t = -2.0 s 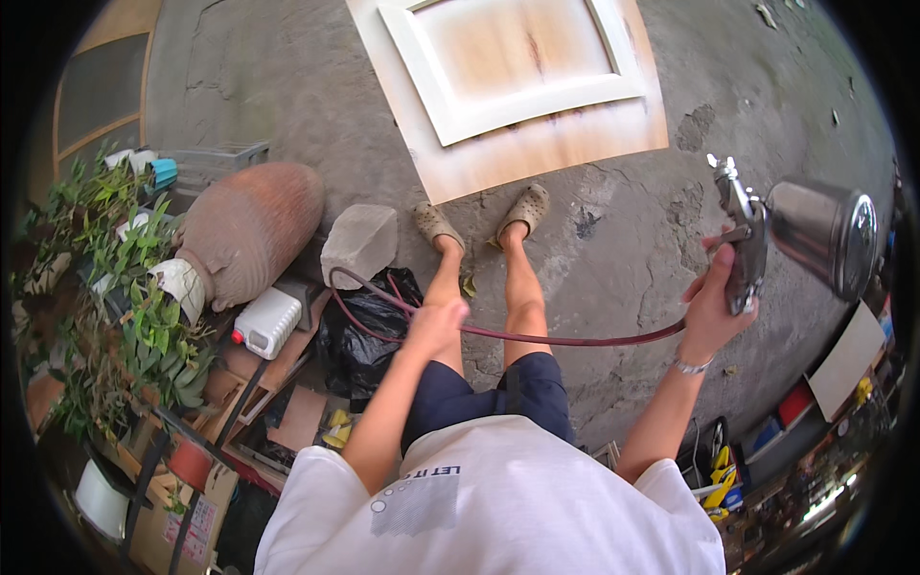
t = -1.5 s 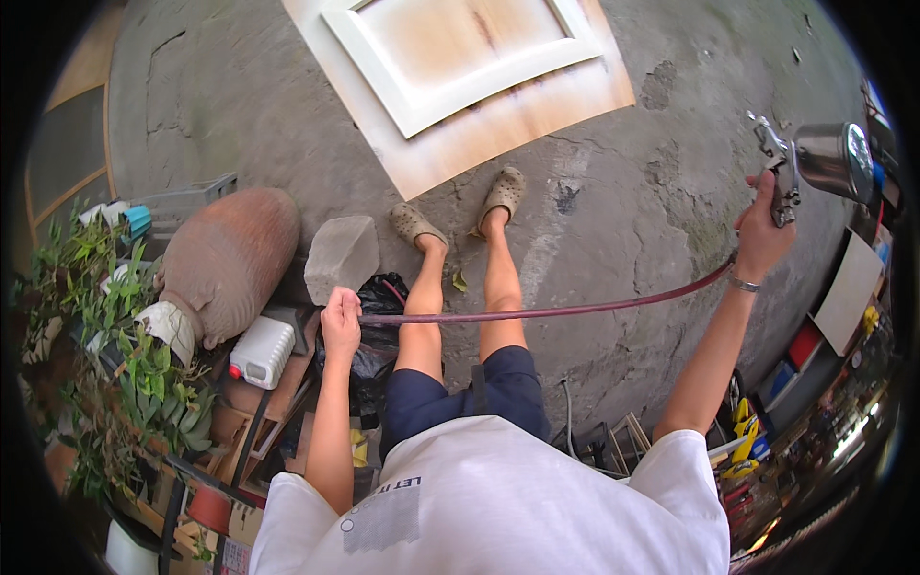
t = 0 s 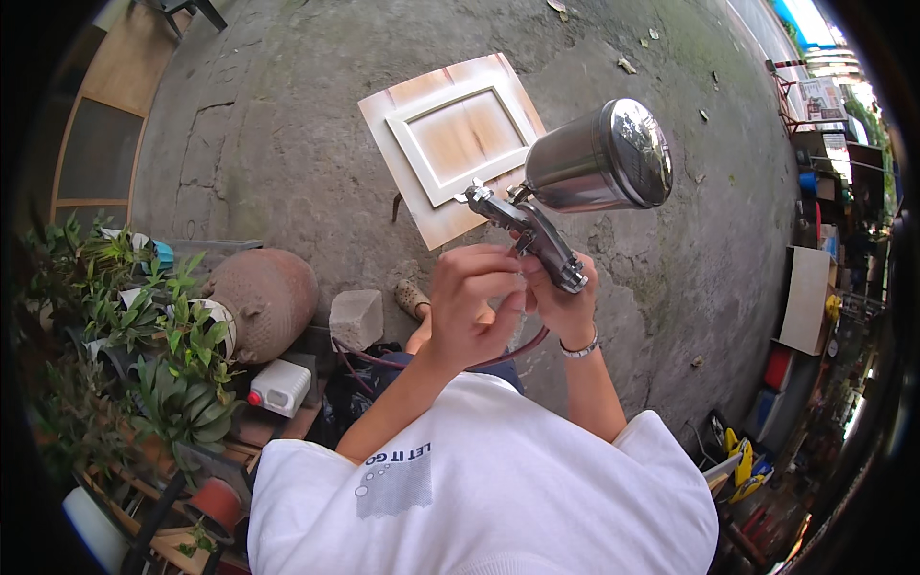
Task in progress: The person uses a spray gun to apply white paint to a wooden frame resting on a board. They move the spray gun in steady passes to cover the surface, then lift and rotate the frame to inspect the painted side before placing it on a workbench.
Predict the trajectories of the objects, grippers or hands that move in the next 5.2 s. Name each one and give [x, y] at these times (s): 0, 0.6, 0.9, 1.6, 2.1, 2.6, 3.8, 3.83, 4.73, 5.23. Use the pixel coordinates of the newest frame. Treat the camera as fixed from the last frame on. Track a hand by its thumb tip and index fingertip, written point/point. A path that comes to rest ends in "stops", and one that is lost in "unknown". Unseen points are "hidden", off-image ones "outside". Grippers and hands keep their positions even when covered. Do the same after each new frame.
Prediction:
metal spray gun with paint cup: [568, 187] [564, 185] [560, 194] [620, 189] [618, 200] [668, 187] [614, 186] [610, 189] [594, 209] [647, 180]
dark red air hose: [510, 354] [500, 378] [497, 383] [531, 351] [531, 353] [522, 351] [525, 288] [528, 287] [505, 292] [510, 332]
left hand: [523, 287]/[518, 279] [560, 311]/[572, 284] [561, 326]/[567, 301] [555, 305]/[557, 288] [552, 313]/[557, 296] [502, 355]/[495, 364] [496, 285]/[496, 260] [525, 268]/[528, 237] [532, 273]/[530, 266] [404, 329]/[396, 346]
right hand: [518, 262]/[520, 254] [518, 288]/[523, 277] [510, 294]/[514, 276] [576, 244]/[556, 218] [569, 260]/[557, 229] [622, 224]/[614, 212] [586, 208]/[583, 213] [579, 214]/[577, 218] [559, 231]/[556, 225] [621, 197]/[621, 210]

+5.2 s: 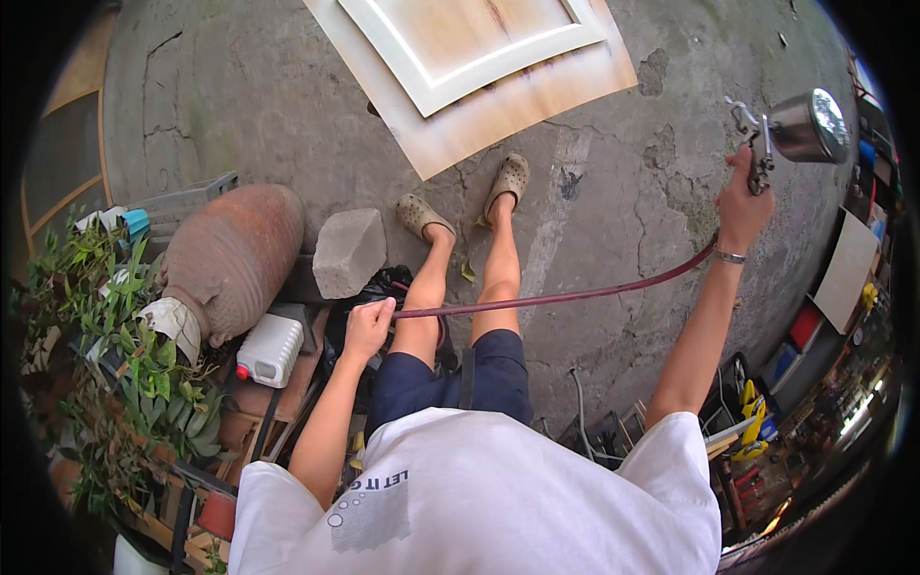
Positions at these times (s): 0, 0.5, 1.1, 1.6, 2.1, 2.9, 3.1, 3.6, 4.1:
metal spray gun with paint cup: [781, 137] [641, 134] [533, 144] [674, 91] [741, 80] [499, 153] [501, 150] [672, 84] [757, 61]
dark red air hose: [539, 300] [485, 359] [459, 373] [505, 318] [537, 278] [454, 379] [456, 374] [512, 311] [559, 255]
left hand: [392, 299]/[385, 317] [352, 314]/[344, 337] [341, 316]/[335, 339] [361, 303]/[352, 326] [373, 296]/[365, 321] [318, 317]/[315, 340] [327, 314]/[324, 338] [360, 297]/[352, 323] [372, 286]/[367, 314]
right hand: [740, 147]/[730, 164] [598, 193]/[601, 196] [509, 233]/[524, 227] [638, 129]/[640, 136] [699, 91]/[691, 109] [486, 240]/[498, 232] [496, 235]/[510, 229] [639, 120]/[641, 128] [720, 68]/[707, 80]

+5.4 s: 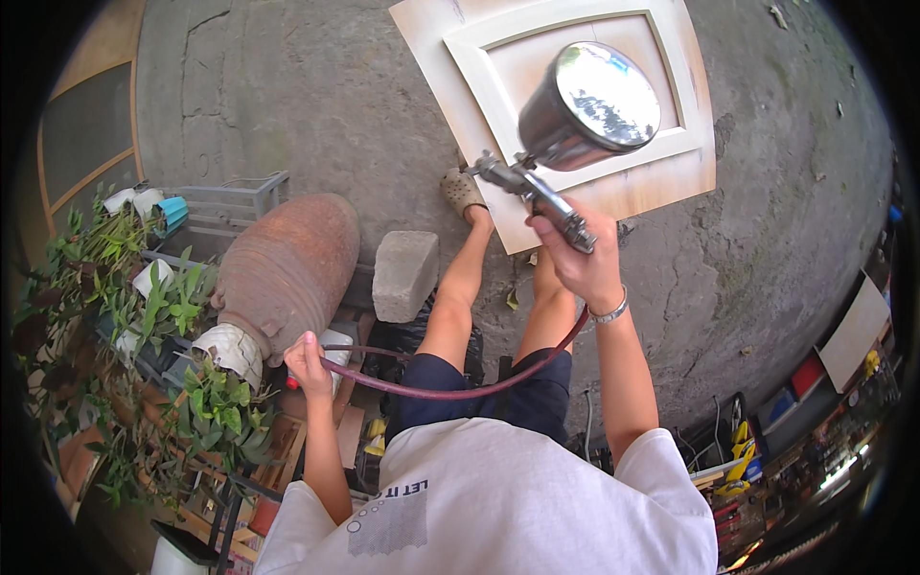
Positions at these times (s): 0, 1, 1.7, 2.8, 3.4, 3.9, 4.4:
metal spray gun with paint cup: [568, 137] [810, 97] [586, 73] [767, 41] [706, 79] [608, 163] [717, 289]
dark red air hose: [453, 394] [576, 288] [468, 382] [568, 297] [510, 347] [482, 363] [541, 380]
left hand: [307, 331]/[317, 359] [378, 312]/[369, 339] [303, 318]/[313, 347] [361, 305]/[356, 334] [324, 311]/[330, 337] [382, 263]/[367, 284] [439, 102]/[442, 108]
right hand: [531, 218]/[544, 216] [767, 98]/[757, 111] [549, 158]/[562, 163] [728, 56]/[722, 85] [662, 118]/[656, 130] [556, 247]/[566, 228] [656, 318]/[649, 306]

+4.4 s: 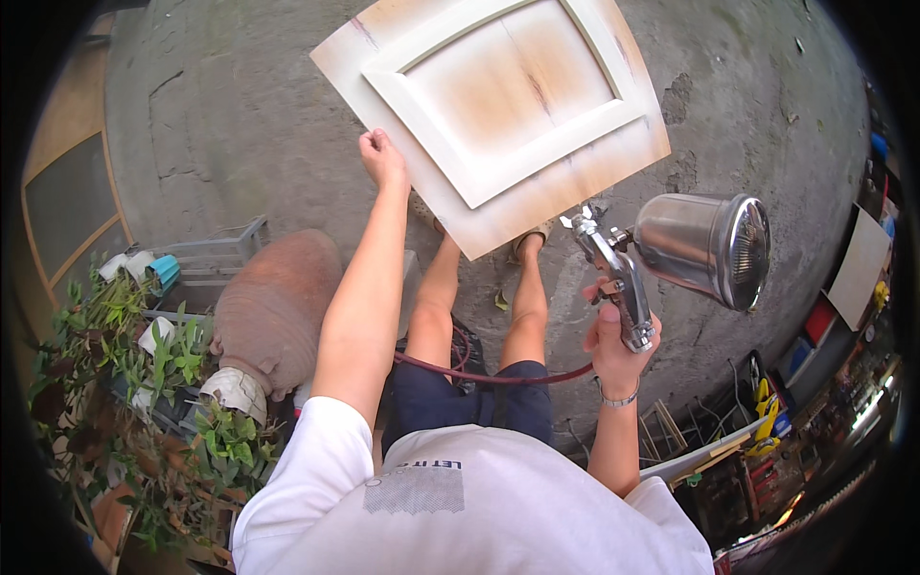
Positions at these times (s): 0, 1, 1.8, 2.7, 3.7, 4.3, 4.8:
metal spray gun with paint cup: [668, 259] [752, 277] [805, 256] [641, 266] [722, 208] [680, 211] [556, 279]
dark red air hose: [496, 379] [616, 371] [593, 356] [494, 413] [545, 378] [520, 403] [481, 442]
white wooden frame: [502, 83] [505, 104] [533, 141] stops
left hand: [378, 129]/[383, 133] [499, 215]/[504, 208] [483, 352]/[469, 365] [363, 394]/[366, 412] [402, 391]/[397, 410] [370, 394]/[374, 412] [355, 399]/[360, 415]
right hand: [602, 301]/[600, 290] [710, 310]/[696, 283] [763, 267]/[755, 256] [601, 307]/[606, 307] [684, 235]/[678, 240] [641, 250]/[640, 258] [538, 345]/[548, 338]

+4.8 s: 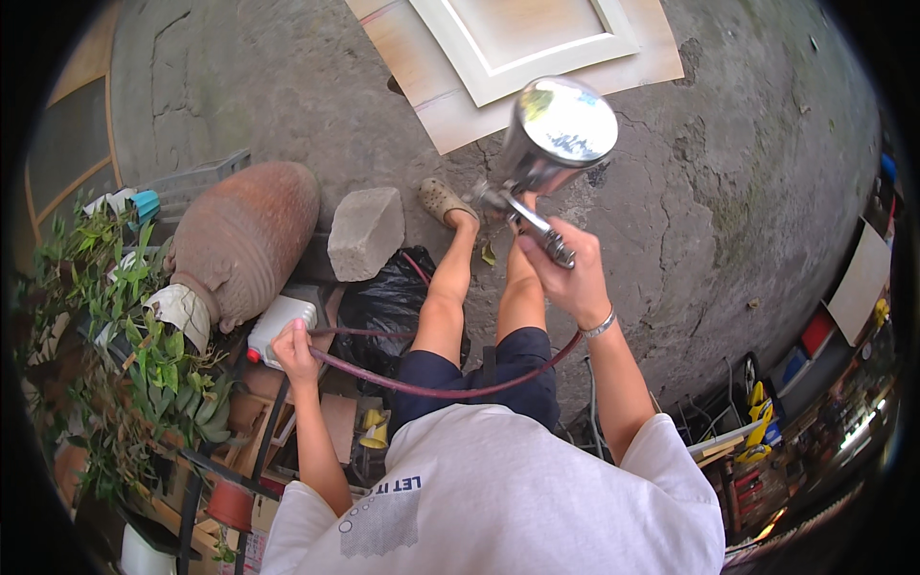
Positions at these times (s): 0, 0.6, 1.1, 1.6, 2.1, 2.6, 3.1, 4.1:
metal spray gun with paint cup: [546, 155] [747, 112] [817, 62] outside outside outside hidden [249, 35]
dark red air hose: [446, 394] [530, 313] [575, 264] [496, 226] [401, 299] [444, 237] [486, 165] [384, 325]
left hand: [297, 319]/[303, 344] [346, 304]/[340, 331] [351, 296]/[353, 325] [266, 265]/[275, 302] [220, 254]/[232, 289] [228, 234]/[234, 270] [243, 217]/[246, 253] [281, 263]/[271, 281]
right hand: [522, 241]/[535, 234] [708, 135]/[699, 148] [779, 58]/[764, 67] outside outside/[474, 3] outside outside [329, 99]/[338, 79]

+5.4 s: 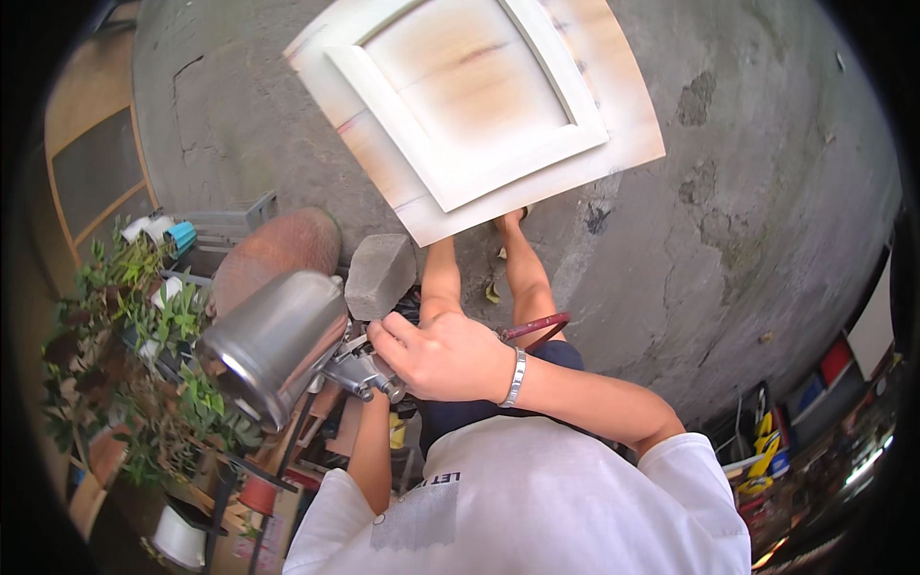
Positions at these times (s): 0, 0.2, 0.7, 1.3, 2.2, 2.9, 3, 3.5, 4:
metal spray gun with paint cup: [295, 352] [266, 411] outside outside outside outside outside [321, 564] [270, 515]
dark red air hose: [539, 325] [547, 324] [363, 543] outside [438, 571] [442, 563] [432, 561] [385, 547] [337, 517]
left hand: [403, 338]/[396, 332] [424, 350]/[417, 339] [349, 549]/[321, 519] [352, 567]/[341, 559] [407, 560]/[404, 559] [401, 570]/[400, 565] [394, 567]/[393, 562] [342, 558]/[340, 552] [292, 516]/[292, 510]
right hand: [396, 360]/[380, 326] [362, 428]/[327, 402] outside/[281, 572] outside outside outside/[386, 574] [386, 572]/[378, 570] [348, 513]/[343, 509] [291, 459]/[285, 454]

